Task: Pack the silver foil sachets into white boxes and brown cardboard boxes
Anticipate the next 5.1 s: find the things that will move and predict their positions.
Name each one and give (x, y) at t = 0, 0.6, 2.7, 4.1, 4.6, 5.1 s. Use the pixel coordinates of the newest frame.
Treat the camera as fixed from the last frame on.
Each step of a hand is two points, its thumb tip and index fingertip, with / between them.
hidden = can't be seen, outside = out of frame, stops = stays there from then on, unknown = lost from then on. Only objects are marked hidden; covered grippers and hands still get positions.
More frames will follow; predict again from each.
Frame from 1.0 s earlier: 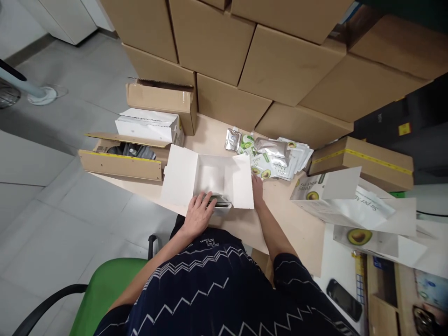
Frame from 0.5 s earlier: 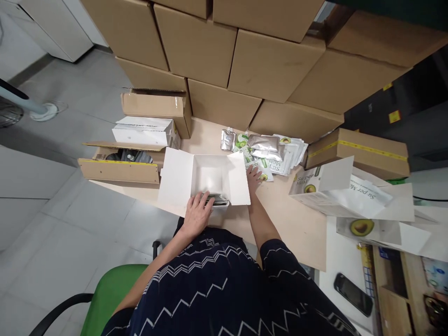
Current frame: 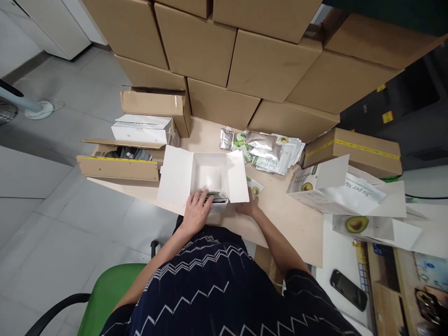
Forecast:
white avocado-print sachet: (255, 187) (268, 190) hidden hidden hidden hidden
silver foil sachet: (261, 142) (261, 142) (261, 142) (260, 147) (263, 171) (252, 178)
left hand: (209, 206)/(213, 197) (209, 206)/(213, 196) (206, 191)/(208, 192) stops
right hand: (237, 207)/(236, 194) (271, 197)/(271, 191) (210, 191)/(212, 193) (257, 152)/(257, 149) (264, 183)/(263, 184) (249, 193)/(261, 175)

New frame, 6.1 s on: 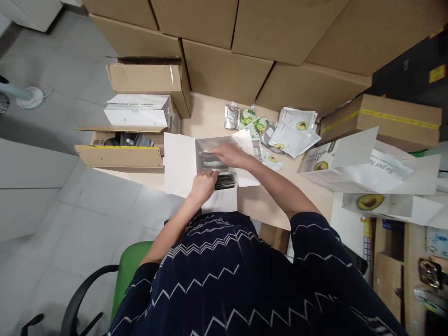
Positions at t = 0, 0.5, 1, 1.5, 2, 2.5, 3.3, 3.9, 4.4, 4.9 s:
silver foil sachet: (212, 157) (217, 169) hidden hidden hidden hidden hidden hidden hidden hidden
silver foil sachet: (256, 149) (256, 149) (256, 149) (257, 152) (271, 140) (222, 147) (222, 168) hidden hidden hidden
white avocado-print sachet: (271, 161) (271, 161) (271, 161) (271, 161) (271, 161) (271, 161) (271, 161) (269, 161) (265, 162) (263, 166)
left hand: (212, 178)/(216, 176) (210, 172)/(211, 161) (210, 174)/(213, 173) (208, 175)/(214, 174) (209, 175)/(213, 174) (210, 175)/(214, 174) (209, 172)/(214, 156) (209, 173)/(214, 171) stops
right hand: (216, 155)/(209, 157) (216, 166)/(212, 171) (218, 172)/(221, 176) (247, 170)/(245, 156) (277, 142)/(276, 140) (230, 149)/(228, 146) (206, 156)/(207, 153) (250, 174)/(256, 159) (252, 167)/(258, 162) (258, 174)/(259, 170)

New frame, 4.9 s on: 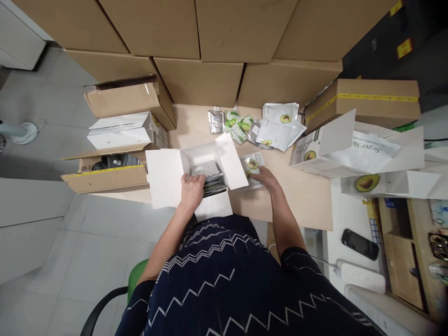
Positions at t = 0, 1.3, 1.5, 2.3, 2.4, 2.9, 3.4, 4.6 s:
white avocado-print sachet: (253, 165) (202, 164) (197, 172) hidden hidden hidden hidden hidden
left hand: (198, 183)/(204, 180) (198, 184)/(205, 181) (200, 182)/(205, 182) (206, 184)/(203, 171) (208, 184)/(205, 169) (202, 175)/(203, 171) (201, 176)/(204, 174) (203, 178)/(205, 175)
right hand: (250, 174)/(251, 169) (224, 163)/(210, 159) (205, 170)/(198, 169) (203, 173)/(207, 173) (204, 173)/(207, 174) unknown

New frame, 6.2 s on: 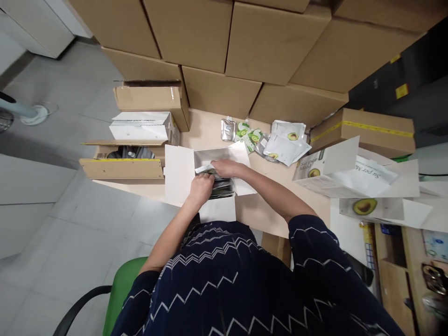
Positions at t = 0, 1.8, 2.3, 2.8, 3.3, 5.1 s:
white avocado-print sachet: (279, 150) (279, 150) (279, 150) (273, 156) (267, 162) (210, 171)

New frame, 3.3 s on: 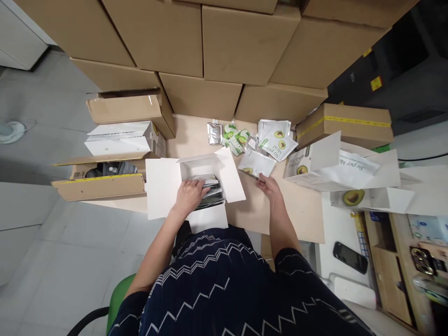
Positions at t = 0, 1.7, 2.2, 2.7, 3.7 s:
white avocado-print sachet: (256, 163) (197, 180) hidden hidden hidden
left hand: (208, 189)/(204, 183) (208, 189)/(204, 186) (206, 189)/(204, 184) (198, 181)/(199, 181) (198, 182)/(199, 180)
right hand: (260, 173)/(262, 174) (198, 181)/(200, 181) unknown

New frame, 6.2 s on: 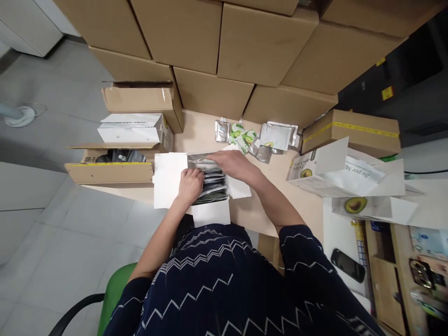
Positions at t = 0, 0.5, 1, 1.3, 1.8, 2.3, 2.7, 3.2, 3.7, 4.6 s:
white avocado-print sachet: (205, 159) (208, 170) hidden hidden hidden hidden hidden hidden hidden hidden
small green avocado pouch: (249, 139) (249, 139) (249, 139) (249, 139) (249, 139) (249, 139) (246, 137) (258, 169) (264, 146) hidden
right hand: (215, 163)/(206, 164) (201, 169)/(204, 172) (199, 171)/(203, 173) (211, 174)/(210, 176) (239, 144)/(249, 134) (251, 173)/(247, 169) (239, 142)/(250, 137) (247, 167)/(246, 162) (274, 147)/(273, 145) (204, 160)/(202, 161)

